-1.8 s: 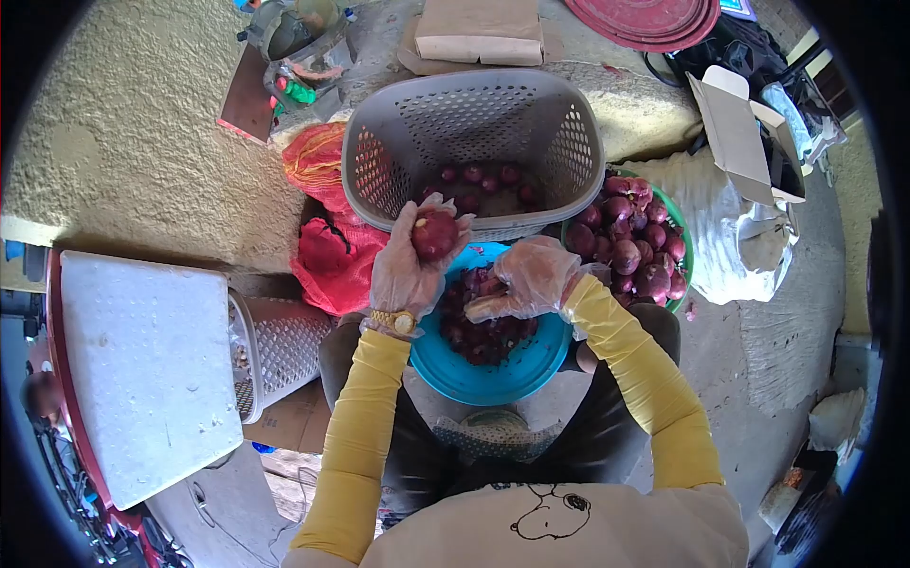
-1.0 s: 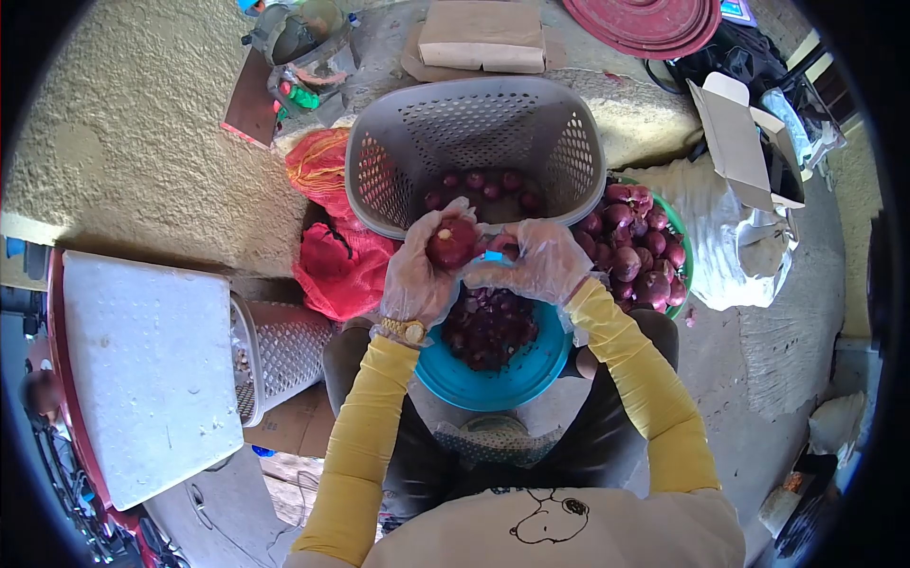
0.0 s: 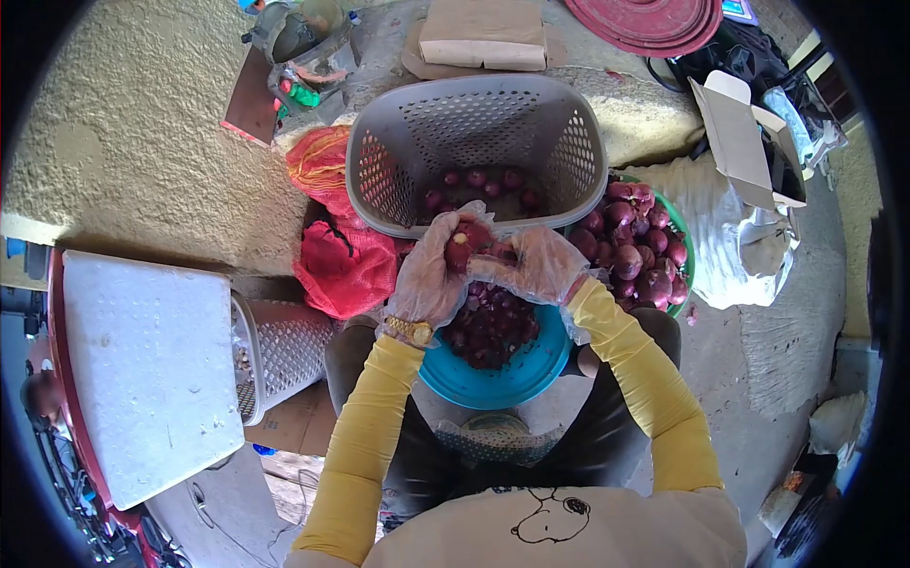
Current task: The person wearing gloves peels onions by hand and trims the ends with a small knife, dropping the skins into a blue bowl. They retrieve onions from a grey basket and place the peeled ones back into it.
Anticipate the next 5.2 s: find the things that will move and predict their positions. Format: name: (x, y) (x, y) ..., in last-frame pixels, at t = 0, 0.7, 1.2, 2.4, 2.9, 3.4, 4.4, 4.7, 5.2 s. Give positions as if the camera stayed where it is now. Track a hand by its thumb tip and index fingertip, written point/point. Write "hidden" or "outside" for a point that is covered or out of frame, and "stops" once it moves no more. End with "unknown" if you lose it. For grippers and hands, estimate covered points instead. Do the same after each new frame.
red onion: (465, 246) (438, 236) (441, 237) (462, 243) stops
small pink and blue utility knife: (505, 258) (499, 287) hidden (503, 253) stops
left hand: (444, 216)/(471, 209) (416, 212)/(441, 201) (434, 224)/(441, 205) (437, 211)/(467, 208) (442, 216)/(471, 208) (435, 212)/(464, 211) stops
right hand: (474, 274)/(500, 266) (477, 316)/(503, 274) (479, 296)/(522, 283) (474, 276)/(494, 248) (475, 263)/(489, 256) (473, 278)/(490, 274) (469, 277)/(484, 241) (470, 271)/(486, 243) (470, 269)/(486, 249)

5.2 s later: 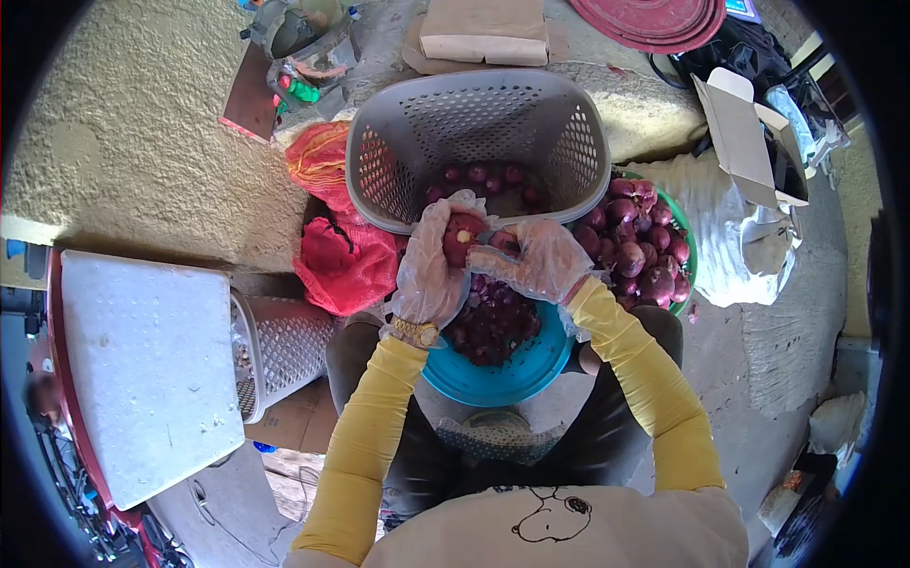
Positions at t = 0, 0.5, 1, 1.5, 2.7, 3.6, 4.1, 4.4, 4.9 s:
red onion: (462, 239) (464, 240) (447, 244) (438, 236) (461, 244) (455, 251) (465, 255) (466, 254) (470, 240)
small pink and blue utility knife: (505, 253) (502, 262) (499, 271) (496, 280) hidden (507, 262) (511, 264) (511, 266) (510, 281)
left hand: (437, 210)/(468, 210) (441, 207)/(467, 206) (461, 228)/(461, 213) (404, 203)/(440, 198) (440, 210)/(472, 205) (414, 207)/(466, 216) (428, 213)/(478, 224) (446, 226)/(481, 222) (449, 217)/(468, 204)
right hand: (471, 267)/(488, 246) (473, 256)/(499, 273) (482, 248)/(496, 270) (475, 309)/(494, 272) (471, 290)/(507, 273) (473, 297)/(486, 248) (476, 293)/(488, 239) (473, 292)/(485, 239) (477, 307)/(502, 278)

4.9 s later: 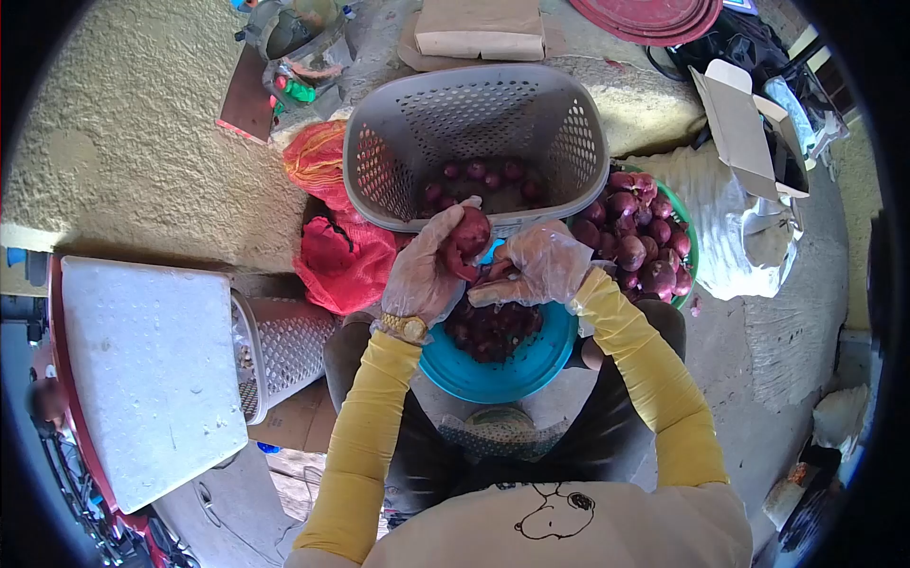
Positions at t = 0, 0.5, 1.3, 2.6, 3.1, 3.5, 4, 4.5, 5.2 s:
red onion: (468, 236) (446, 229) (441, 219) (424, 223) (429, 226) stops
small pink and blue utility knife: (509, 277) (507, 281) (503, 286) (504, 227) (507, 223) (507, 224) (508, 222) (547, 205) (577, 191)
left hand: (447, 213)/(465, 200) (425, 206)/(442, 194) (409, 199)/(435, 188) (395, 202)/(419, 195) (402, 202)/(422, 198) (409, 205)/(426, 200) (426, 210)/(429, 201) (405, 203)/(425, 199) (401, 201)/(430, 195)
right hand: (476, 304)/(501, 274) (491, 324)/(507, 290) (493, 300)/(508, 288) (498, 235)/(497, 230) (500, 229)/(498, 230) (499, 232)/(498, 229) (501, 238)/(501, 229) (547, 166)/(531, 165) (584, 152)/(572, 140)

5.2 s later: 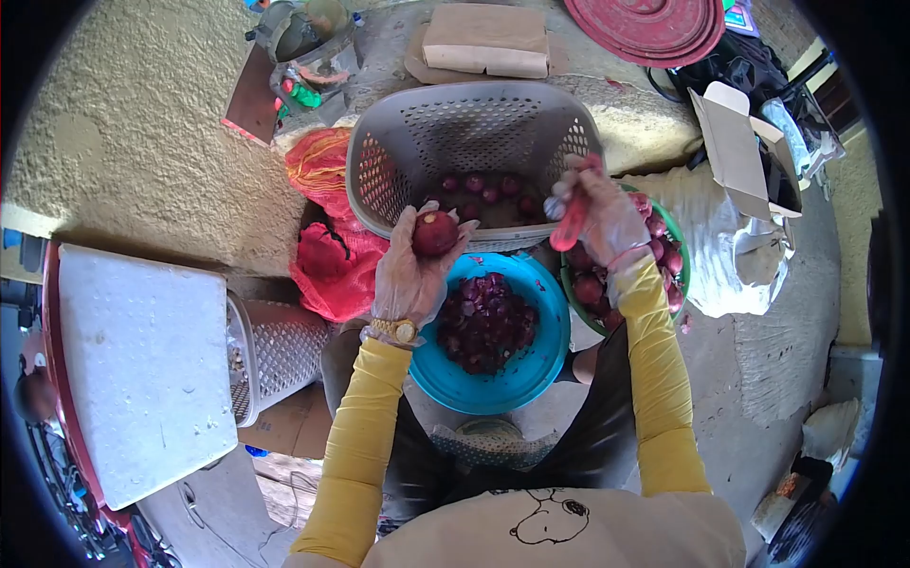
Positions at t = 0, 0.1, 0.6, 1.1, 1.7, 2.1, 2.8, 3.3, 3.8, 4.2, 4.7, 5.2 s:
red onion: (435, 233) (435, 234) (450, 239) (455, 239) (451, 241) (462, 232) (456, 243) (452, 247) (445, 242) (449, 239) stops
small pink and blue utility knife: (576, 209) (550, 227) (504, 253) (506, 252) (509, 244) (508, 242) (506, 256) (502, 259) (504, 255) (506, 247) (508, 245) (508, 240)
left hand: (405, 211)/(433, 208) (401, 209)/(434, 208) (417, 214)/(459, 208) (422, 210)/(461, 208) (411, 210)/(461, 210) (416, 213)/(459, 201) (422, 213)/(455, 203) (417, 214)/(451, 209) (414, 218)/(440, 206) (415, 215)/(446, 205) (421, 210)/(453, 198) (454, 212)/(472, 212)
right hand: (584, 171)/(573, 159) (548, 189)/(530, 177) (466, 270)/(499, 229) (473, 276)/(510, 228) (474, 269)/(503, 218) (464, 271)/(507, 224) (474, 273)/(501, 236) (468, 282)/(493, 242) (463, 278)/(498, 236) (464, 273)/(513, 237) (459, 272)/(510, 234) (471, 261)/(505, 223)

